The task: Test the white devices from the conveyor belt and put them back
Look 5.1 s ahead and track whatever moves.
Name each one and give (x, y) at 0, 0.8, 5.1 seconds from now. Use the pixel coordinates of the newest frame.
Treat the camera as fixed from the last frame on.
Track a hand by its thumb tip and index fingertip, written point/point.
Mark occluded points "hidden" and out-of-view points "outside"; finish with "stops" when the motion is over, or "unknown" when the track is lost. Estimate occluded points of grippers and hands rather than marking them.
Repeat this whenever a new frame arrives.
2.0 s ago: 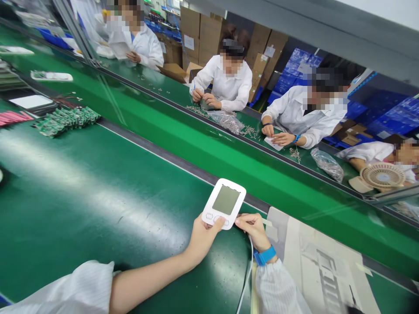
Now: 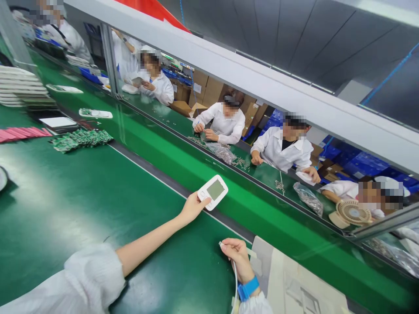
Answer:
white device with LCD screen: (213, 192) (242, 205) (352, 263)
left hand: (211, 197)/(210, 193) (238, 209)/(235, 209) unknown

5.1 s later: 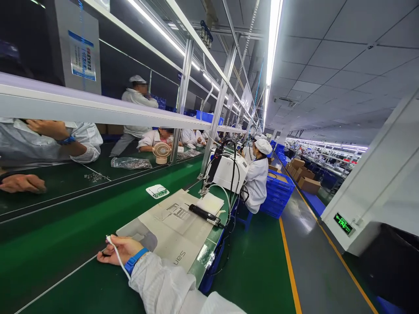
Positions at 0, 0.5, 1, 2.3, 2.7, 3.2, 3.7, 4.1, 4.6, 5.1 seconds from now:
white device with LCD screen: hidden hidden hidden hidden hidden hidden (4, 309) outside outside (0, 309)
white charging cable: hidden (120, 259) (116, 278) (78, 284) (72, 285) (76, 287) (103, 289) (118, 292) (120, 294) (120, 295)

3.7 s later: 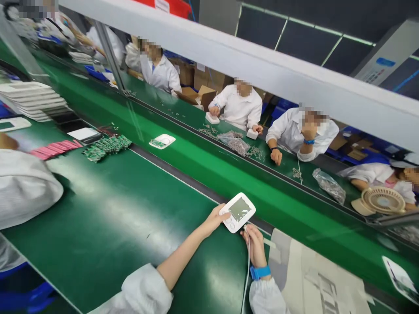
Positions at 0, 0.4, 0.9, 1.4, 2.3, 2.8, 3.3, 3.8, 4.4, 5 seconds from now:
white charging cable: (248, 266) (248, 285) (247, 290) (247, 290) (247, 292) (247, 292) (247, 292) (247, 292) (247, 293) (259, 300)
right hand: (247, 227)/(243, 230) (242, 232)/(241, 232) (241, 231)/(240, 231) (241, 231)/(240, 231) (241, 230)/(239, 231) (241, 231)/(239, 233) (241, 231)/(239, 233) (241, 231)/(239, 233) (241, 231)/(239, 234) (253, 241)/(249, 236)

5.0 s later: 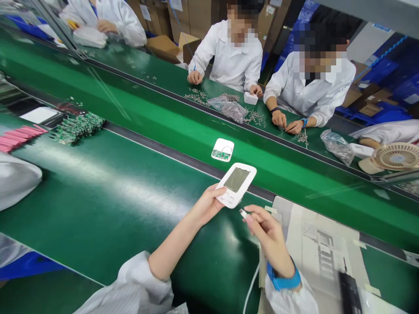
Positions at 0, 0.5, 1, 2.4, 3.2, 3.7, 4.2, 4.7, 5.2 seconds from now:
white device with LCD screen: (236, 185) (245, 198) (247, 200) (238, 218) (212, 285) (200, 239) (213, 217) (216, 218) (220, 222)
white device with LCD screen: (223, 150) (223, 150) (223, 150) (257, 165) (219, 179) (216, 177) stops
white charging cable: (256, 272) (263, 290) (265, 288) hidden (242, 265) (248, 241) (247, 237) (249, 240) (251, 242)
left hand: (228, 189)/(234, 184) (234, 199)/(238, 196) (233, 200)/(238, 197) (238, 212)/(244, 203) (230, 230)/(241, 214) (219, 202)/(225, 191) (221, 201)/(224, 191) (223, 203)/(224, 191) (223, 201)/(225, 194)
right hand: (249, 216)/(245, 210) (263, 239)/(267, 244) (259, 238)/(264, 246) (248, 169)/(265, 165) (214, 193)/(228, 179) unknown

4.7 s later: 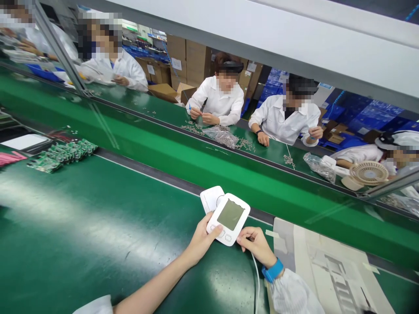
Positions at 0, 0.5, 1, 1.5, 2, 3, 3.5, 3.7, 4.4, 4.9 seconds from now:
white device with LCD screen: (228, 219) (233, 223) (308, 220) (273, 202) (301, 226) stops
white device with LCD screen: (211, 199) (211, 199) (211, 199) (211, 199) (211, 199) (208, 197) (237, 200) (240, 205) stops
white charging cable: (257, 271) (259, 272) (270, 277) (276, 285) (274, 284) (267, 282) (258, 267) (256, 263) (258, 265) (260, 264)
left hand: (223, 225)/(224, 212) (224, 223)/(225, 216) (240, 186)/(238, 184) (272, 203)/(265, 191) (247, 212)/(239, 194) (203, 214)/(207, 203) (234, 207)/(238, 204) (234, 213)/(238, 209) stops
right hand: (236, 239)/(236, 240) (238, 241)/(239, 244) (252, 247)/(251, 249) (256, 261)/(251, 257) (255, 262)/(251, 257) (250, 251)/(249, 252) (250, 227)/(251, 235) (247, 229)/(244, 231) (244, 232)/(243, 234) (247, 228)/(251, 237)

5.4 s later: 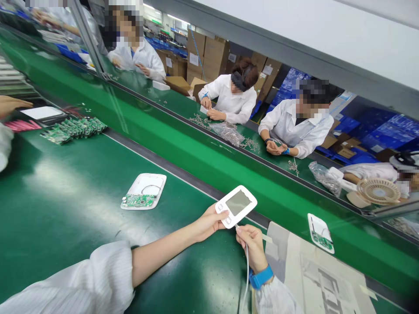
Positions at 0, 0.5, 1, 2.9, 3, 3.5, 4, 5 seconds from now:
white device with LCD screen: (236, 207) (229, 211) (227, 214) (243, 222) (233, 217) (223, 172) (239, 188) (261, 228)
white charging cable: (248, 266) (249, 268) (251, 269) (259, 275) (247, 270) (248, 275) (247, 274) (242, 268)
left hand: (231, 212)/(233, 204) (227, 220)/(222, 214) (227, 224)/(221, 218) (234, 237)/(223, 222) (231, 223)/(223, 213) (218, 177)/(218, 165) (246, 200)/(243, 183) (154, 203)/(146, 193)
right hand: (237, 228)/(237, 234) (235, 230)/(234, 234) (235, 235)/(235, 237) (252, 230)/(241, 234) (246, 233)/(239, 241) (236, 241)/(235, 250) (236, 238)/(236, 247) (236, 236)/(236, 247)

